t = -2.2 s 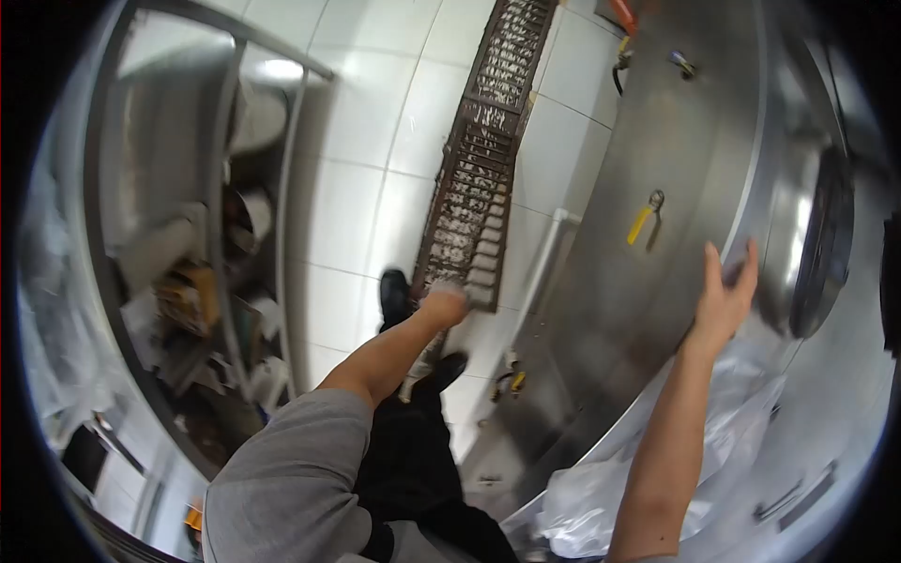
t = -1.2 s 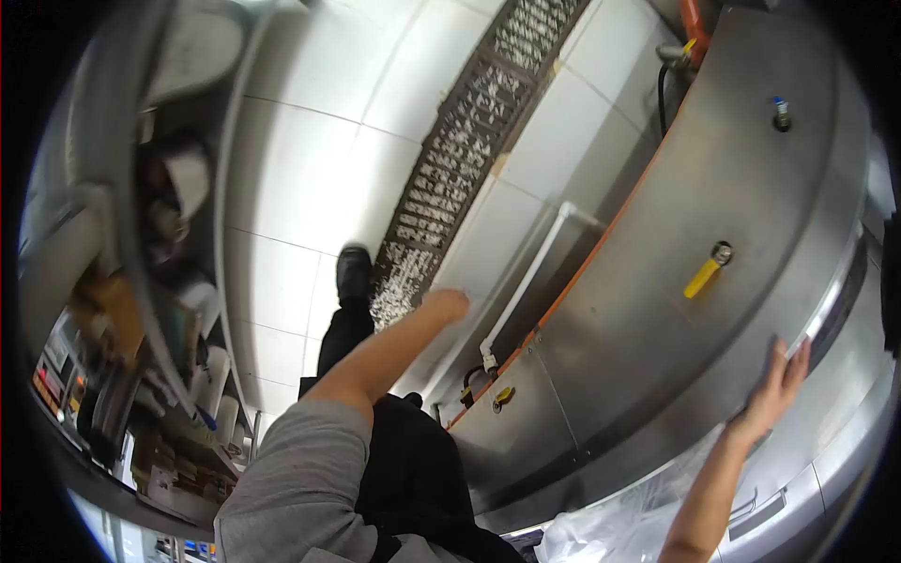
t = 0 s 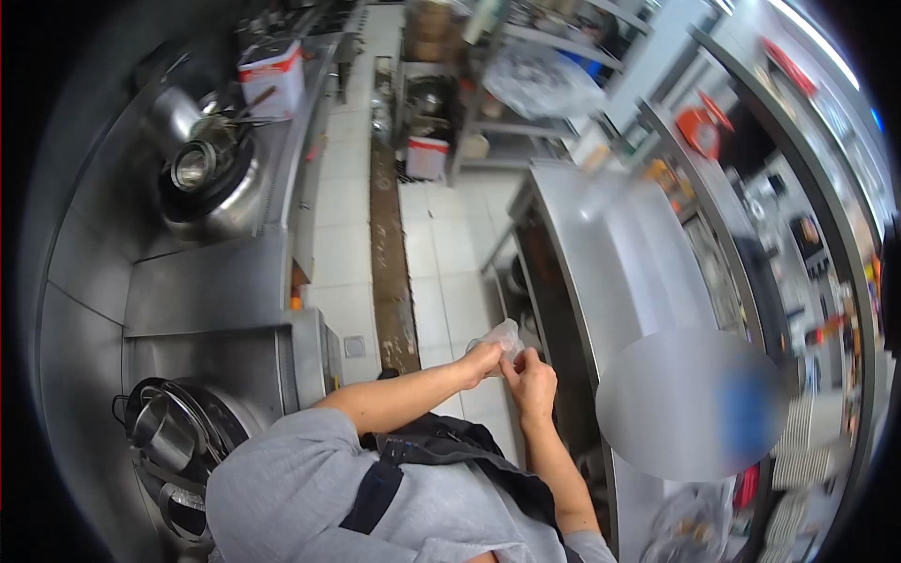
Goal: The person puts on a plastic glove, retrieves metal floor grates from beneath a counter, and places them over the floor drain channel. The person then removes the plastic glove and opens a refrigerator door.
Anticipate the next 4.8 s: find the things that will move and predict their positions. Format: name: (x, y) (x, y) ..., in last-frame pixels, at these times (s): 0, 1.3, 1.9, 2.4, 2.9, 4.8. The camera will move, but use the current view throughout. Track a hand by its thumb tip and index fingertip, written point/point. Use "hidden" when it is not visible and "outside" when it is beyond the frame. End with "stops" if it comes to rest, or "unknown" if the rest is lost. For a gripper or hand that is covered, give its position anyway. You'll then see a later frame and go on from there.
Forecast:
left hand: (511, 344)/(518, 344) (317, 44)/(329, 42) (335, 22)/(330, 26) (342, 3)/(339, 4) (367, 4)/(367, 5) outside/(430, 1)
right hand: (506, 361)/(520, 364) (385, 93)/(382, 92) (393, 42)/(396, 45) outside (390, 7)/(389, 8) outside

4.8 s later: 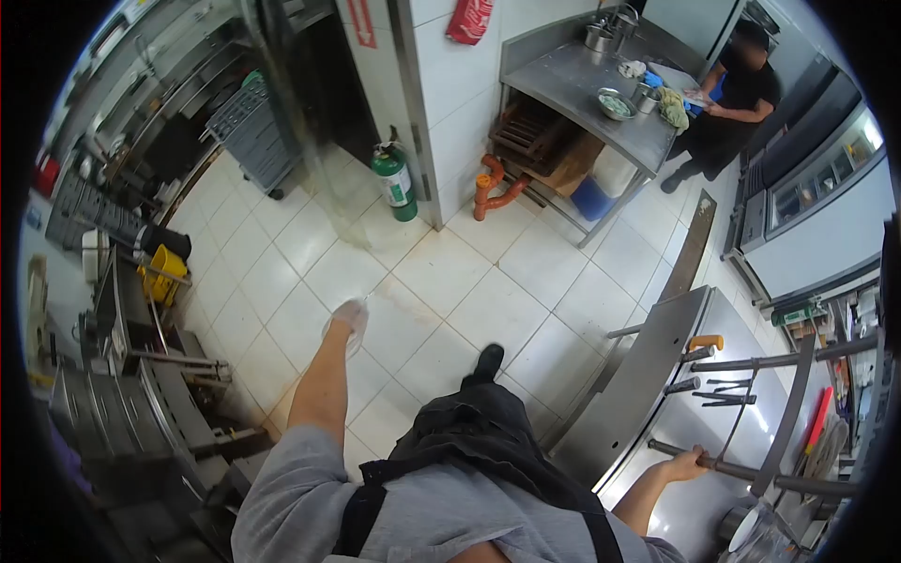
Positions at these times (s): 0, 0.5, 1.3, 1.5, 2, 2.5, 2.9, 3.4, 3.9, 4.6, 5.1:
rusty metal floor grate: (532, 132) (532, 132) (525, 128) (525, 129) (525, 136) (504, 146) (480, 296) (495, 533) outside outside outside
rusty metal floor grate: (532, 141) (532, 141) (522, 134) (521, 136) (521, 143) (503, 154) (484, 297) (484, 523) outside outside outside
left hand: (367, 315)/(362, 312) (470, 183)/(467, 180) (519, 131)/(522, 129) (523, 133)/(522, 132) (509, 158)/(507, 159) (472, 176)/(470, 174) (511, 272)/(500, 266) (491, 529)/(493, 521) outside outside outside
right hand: (701, 447)/(703, 449) (702, 467)/(700, 471) (590, 298)/(591, 305) (575, 287)/(577, 295) (561, 310)/(562, 318) (498, 426)/(500, 431) (370, 520)/(367, 519) (315, 504)/(311, 502) outside outside unknown

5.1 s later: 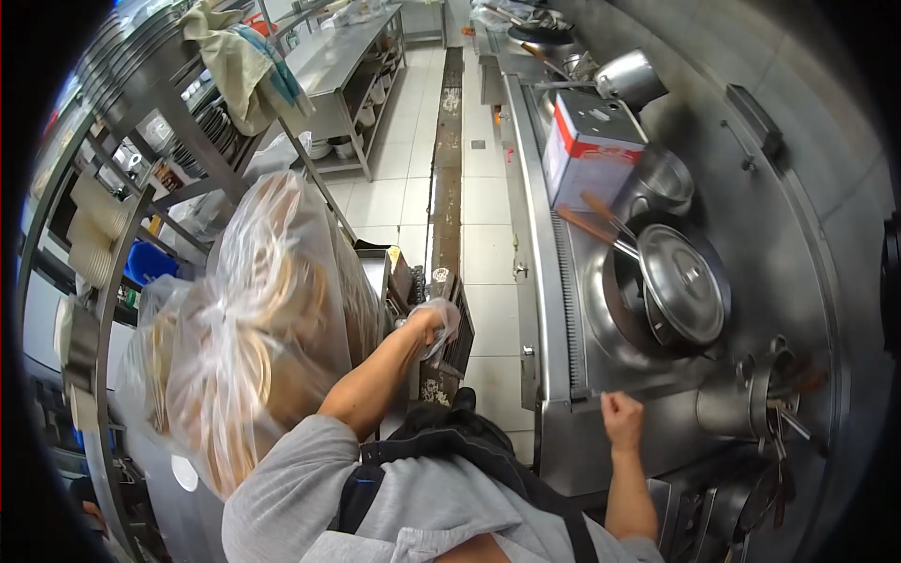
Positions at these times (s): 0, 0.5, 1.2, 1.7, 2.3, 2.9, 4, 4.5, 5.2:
rusty metal floor grate: (453, 338) (430, 232) (387, 163) (371, 138) (383, 105) (389, 96) (436, 85) (448, 107) (450, 113)
rusty metal floor grate: (446, 341) (431, 185) (381, 101) (383, 77) (389, 52) (398, 46) (437, 46) (446, 67) (448, 73)
left hand: (452, 323)/(455, 326) (426, 168)/(427, 169) (381, 97)/(380, 97) (375, 74)/(374, 74) (384, 53)/(384, 53) (394, 47)/(394, 46) (435, 44)/(435, 45) (445, 70)/(447, 70) (448, 76)/(449, 76)
right hand: (606, 397)/(610, 403) (530, 241)/(532, 247) (488, 116)/(492, 119) (485, 49)/(487, 52) (477, 51)/(483, 46) stops

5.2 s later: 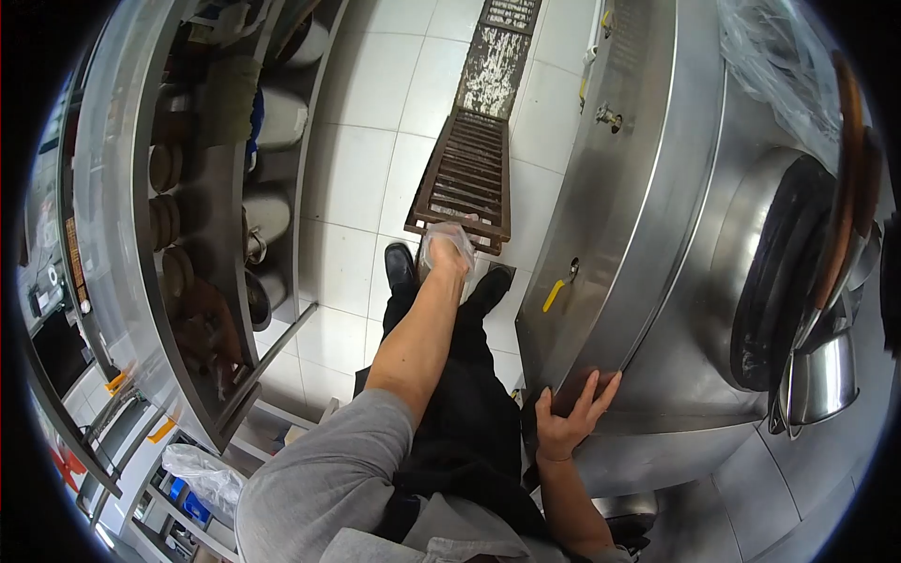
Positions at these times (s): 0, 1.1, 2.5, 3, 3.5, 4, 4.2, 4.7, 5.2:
rusty metal floor grate: (459, 187) (411, 318) (405, 407) (415, 323) (421, 288) (429, 265) (432, 267) (426, 278) (429, 264)
left hand: (450, 226)/(456, 220) (413, 304)/(425, 300) (432, 421)/(431, 413) (417, 374)/(418, 371) (421, 336)/(426, 331) (430, 313)/(431, 312) (434, 318)/(436, 316) (426, 332)/(430, 328) (430, 318)/(434, 311)
right hand: (554, 392)/(599, 372) (551, 399)/(594, 383) (551, 391)/(592, 381) (565, 381)/(604, 363) (576, 382)/(609, 366) (530, 388)/(559, 374) (528, 391)/(558, 378) (533, 395)/(566, 383) (538, 388)/(572, 377)

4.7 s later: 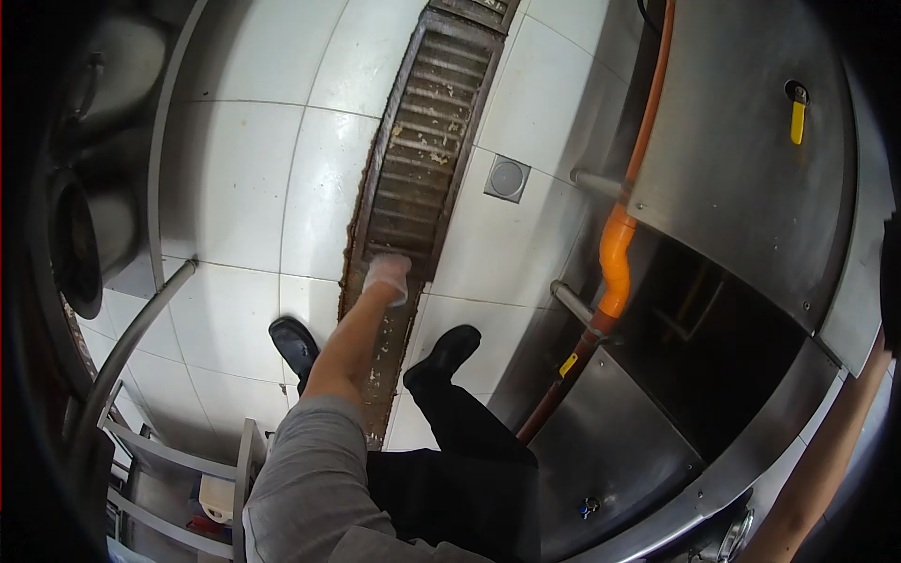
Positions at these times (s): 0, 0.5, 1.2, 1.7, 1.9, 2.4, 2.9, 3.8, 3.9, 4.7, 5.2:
rusty metal floor grate: (427, 145) (427, 121) (395, 226) stops
left hand: (395, 281)/(401, 273) (400, 254)/(405, 243) (210, 499)/(201, 475) outside outside (443, 507)/(450, 496) (476, 489)/(479, 478) (407, 502)/(408, 497) (393, 492)/(394, 486) (363, 442)/(363, 439) (374, 457)/(375, 452)

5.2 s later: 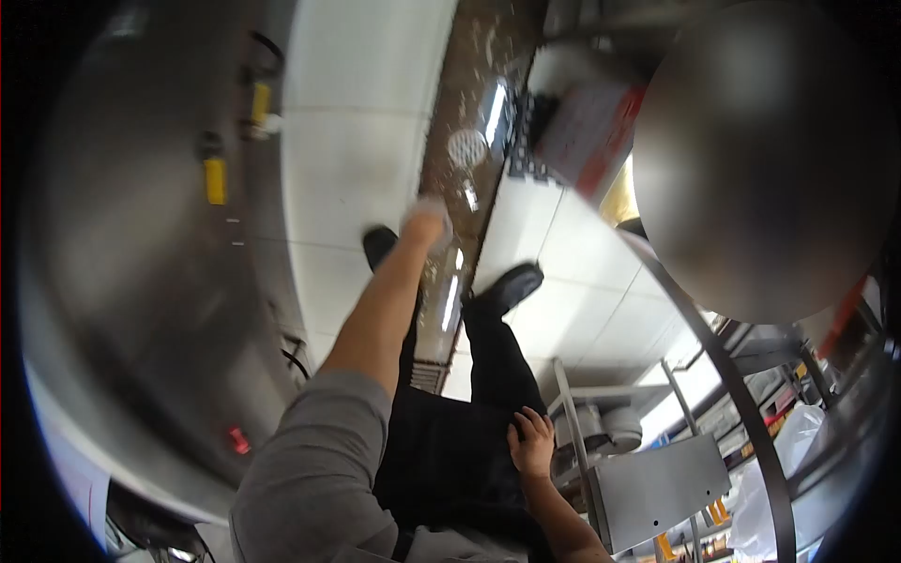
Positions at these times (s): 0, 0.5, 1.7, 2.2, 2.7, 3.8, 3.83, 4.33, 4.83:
left hand: (439, 219)/(437, 218) (79, 273)/(130, 190) unknown
right hand: (514, 429)/(521, 417) outside unknown

